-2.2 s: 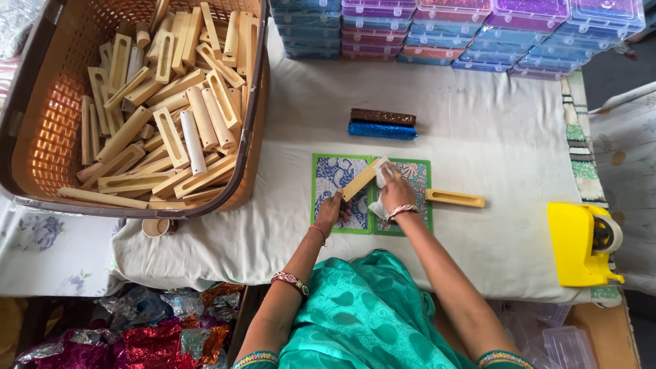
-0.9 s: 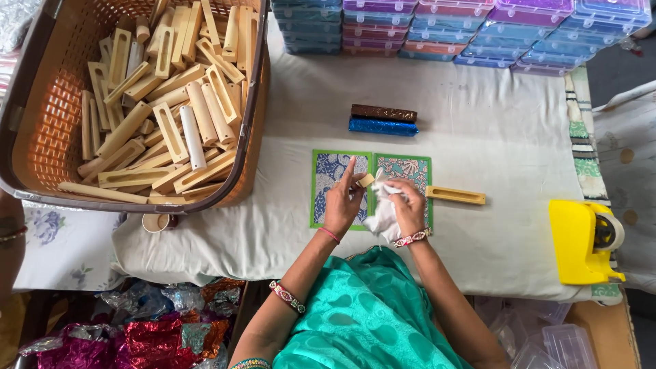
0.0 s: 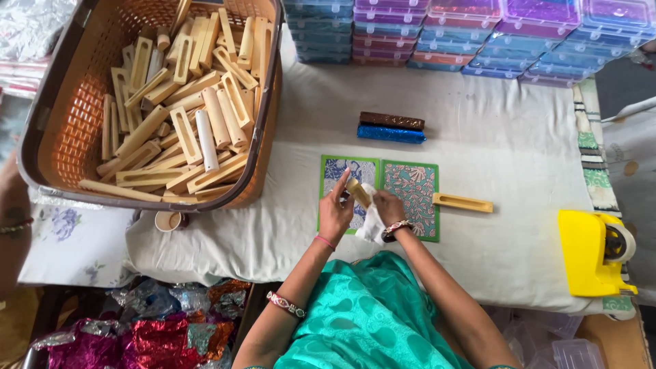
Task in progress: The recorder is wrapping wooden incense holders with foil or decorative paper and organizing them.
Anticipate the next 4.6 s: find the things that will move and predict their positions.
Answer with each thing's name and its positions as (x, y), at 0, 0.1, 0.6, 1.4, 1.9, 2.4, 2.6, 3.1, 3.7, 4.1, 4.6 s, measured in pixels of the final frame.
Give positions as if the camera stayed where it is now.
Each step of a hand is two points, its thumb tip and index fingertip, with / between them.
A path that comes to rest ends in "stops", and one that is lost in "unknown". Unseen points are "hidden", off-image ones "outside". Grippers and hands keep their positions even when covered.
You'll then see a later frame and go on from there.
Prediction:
white wiping cloth: (371, 216) (376, 209) (383, 207) (375, 211) (371, 212) (356, 200) (377, 207) (364, 193) (375, 194) (353, 208) (363, 190)
left hand: (352, 196)/(347, 167) (353, 193)/(346, 170) (351, 201)/(350, 186) (359, 204)/(358, 187) (355, 204)/(352, 188) (350, 206)/(346, 194) (351, 207)/(345, 194) (343, 191)/(352, 201) (341, 197)/(352, 204) stops
right hand: (374, 193)/(374, 195) (385, 189)/(385, 186) (389, 192)/(386, 182) (382, 195)/(379, 187) (376, 198)/(370, 191) (359, 207)/(354, 188) (383, 193)/(379, 177) (367, 208)/(362, 190) (381, 190)/(375, 174) (364, 219)/(349, 204) (370, 207)/(358, 188)

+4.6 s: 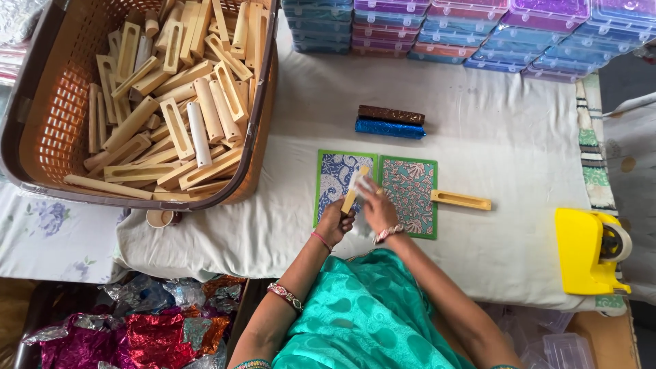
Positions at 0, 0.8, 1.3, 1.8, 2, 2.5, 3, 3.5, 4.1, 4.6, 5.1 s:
slotted wooden incense holder: (355, 190) (350, 191) (360, 189) (362, 188) (360, 188) (371, 197) (350, 180) (368, 188) (371, 200) (349, 189) (351, 191)
white wiping cloth: (362, 188) (365, 187) (369, 187) (366, 217) (363, 211) (387, 187) (359, 220) (362, 207) (387, 187) (349, 226) (352, 218)
left hand: (342, 194)/(349, 205) (341, 192)/(355, 204) (350, 189)/(360, 204) (352, 188)/(361, 197) (352, 192)/(362, 200) (362, 196)/(374, 213) (352, 186)/(366, 192) (349, 188)/(363, 198) (363, 196)/(371, 209) (339, 186)/(351, 193) (341, 188)/(354, 192)
right hand: (369, 204)/(357, 185) (371, 188)/(363, 177) (376, 186)/(366, 174) (370, 224)/(361, 207) (378, 220)/(366, 204) (395, 184)/(389, 163) (367, 237)/(350, 225) (371, 214)/(358, 200) (388, 195)/(388, 176) (364, 239)/(346, 230) (364, 228)/(350, 217)

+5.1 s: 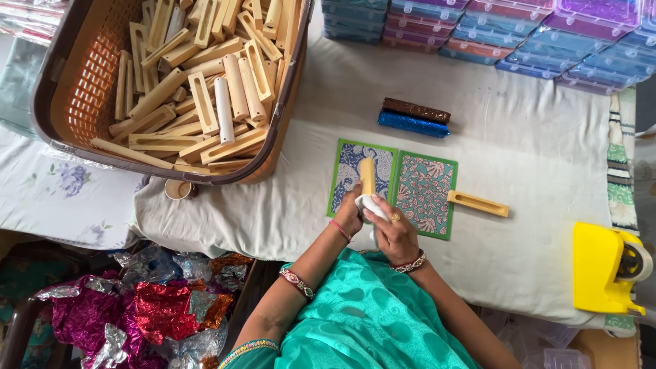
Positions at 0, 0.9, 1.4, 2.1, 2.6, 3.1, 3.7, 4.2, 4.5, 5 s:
slotted wooden incense holder: (368, 184) (391, 199) (387, 183) (389, 170) (391, 181) (398, 189) (401, 172) (397, 183) (399, 183) (386, 184)
white wiping cloth: (370, 210) (416, 210) (385, 203) (384, 192) (377, 190) (409, 199) (423, 221) (427, 181) (380, 199) (395, 185)
left hand: (358, 180)/(371, 186) (379, 184)/(390, 202) (376, 185)/(384, 197) (374, 173)/(384, 198) (364, 178)/(379, 198) (393, 198)/(395, 203) (390, 185)/(384, 167) (374, 205)/(370, 183) (363, 198)/(369, 186) (372, 200)/(371, 187)
right hand: (380, 221)/(368, 208) (421, 185)/(415, 176) (385, 208)/(386, 189) (385, 198)/(390, 173) (373, 199)/(373, 182) (422, 175)/(415, 173) (428, 197)/(428, 192) (422, 178)/(434, 167) (378, 209)/(374, 188) (401, 197)/(398, 176)

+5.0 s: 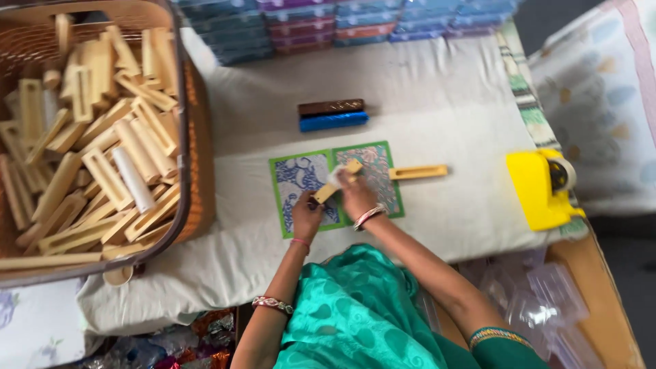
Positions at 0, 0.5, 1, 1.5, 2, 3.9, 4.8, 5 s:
slotted wooden incense holder: (418, 172) (418, 172) (418, 172) (418, 172) (418, 172) (412, 175) (342, 181) (335, 183)
white wiping cloth: (339, 182) (354, 174) (363, 192) (337, 196) (373, 206) (455, 192) (443, 201) (443, 201)
left hand: (323, 205)/(318, 193) (321, 198)/(319, 179) (328, 202)/(313, 183) (327, 203)/(323, 180) (326, 204)/(321, 180) unknown
right hand: (349, 192)/(338, 173) (357, 186)/(351, 167) (367, 183)/(362, 165) (346, 198)/(343, 189) (378, 195)/(372, 185) (422, 187)/(429, 172) (357, 189)/(350, 174) (348, 190)/(338, 177)

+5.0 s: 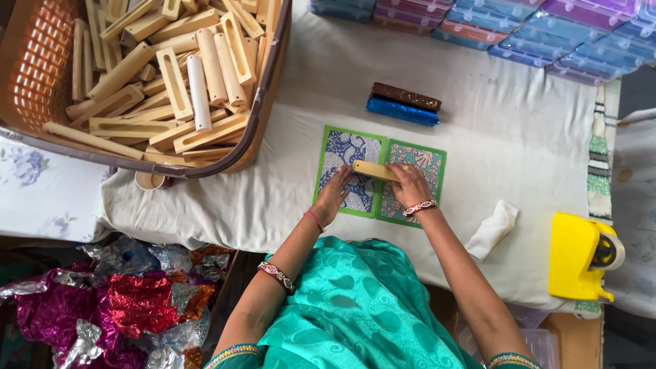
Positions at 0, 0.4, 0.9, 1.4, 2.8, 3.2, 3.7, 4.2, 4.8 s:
slotted wooden incense holder: (377, 174) (377, 174) (386, 162) (371, 147) (372, 139) stops
slotted wooden incense holder: (379, 170) (379, 170) (386, 158) (371, 142) (372, 134) stops
small teal foil scrap: hidden hidden hidden hidden (200, 269) (213, 296) (229, 330) (246, 364) (246, 364)
crumpled translucent wrapper: hidden hidden hidden hidden (159, 250) (159, 250) (166, 247) (121, 259) (54, 289)
left hand: (339, 168)/(345, 165) (341, 168)/(346, 165) (339, 198)/(342, 197) (324, 210)/(327, 211) (188, 282)/(165, 283) (207, 256)/(200, 249) (204, 253)/(198, 238) (183, 257)/(173, 253) (147, 275)/(151, 266)
right hand: (391, 182)/(387, 165) (388, 182)/(385, 165) (394, 170)/(394, 153) (382, 154)/(380, 135) (415, 165)/(422, 155) (413, 164)/(419, 154) (414, 164)/(419, 155) (416, 163)/(421, 154) (201, 257)/(177, 223)

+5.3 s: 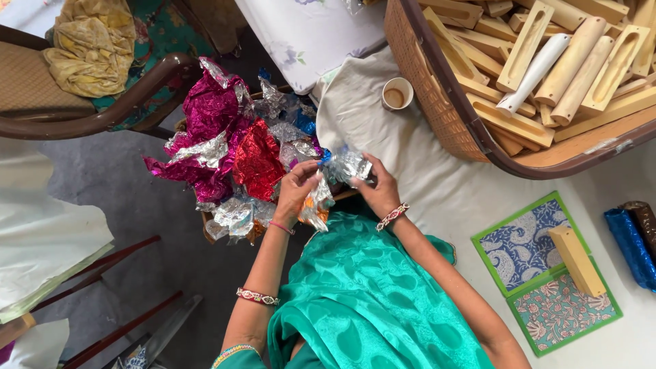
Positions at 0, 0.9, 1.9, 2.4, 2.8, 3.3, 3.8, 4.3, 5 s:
crumpled blue foil: (325, 158) (315, 216) (275, 215) (263, 207) (241, 215) (236, 207) (264, 160) (297, 151) (274, 154)
crumpled purple and silver foil: (348, 166) (337, 188) (332, 184) (292, 164) (259, 118) stops
crumpled purple and silver foil: hidden hidden hidden hidden hidden hidden hidden (334, 173) (349, 164)
crumpled teal and silver foil: hidden hidden hidden hidden (322, 185) (297, 174) (310, 165) hidden hidden
left hand: (316, 176)/(318, 165) (321, 208)/(321, 187) (278, 204)/(279, 188) (269, 183)/(266, 173) (241, 195)/(234, 185) (228, 190)/(218, 184) (259, 153)/(230, 152) (308, 171)/(281, 139) (323, 193)/(292, 165)
right hand: (349, 184)/(364, 152) (339, 231)/(330, 223) (351, 178)/(352, 166) (325, 172)/(316, 159) (329, 198)/(342, 165) (318, 182)/(315, 172) (332, 194)/(332, 189) (336, 180)/(343, 176) (384, 165)/(377, 153)

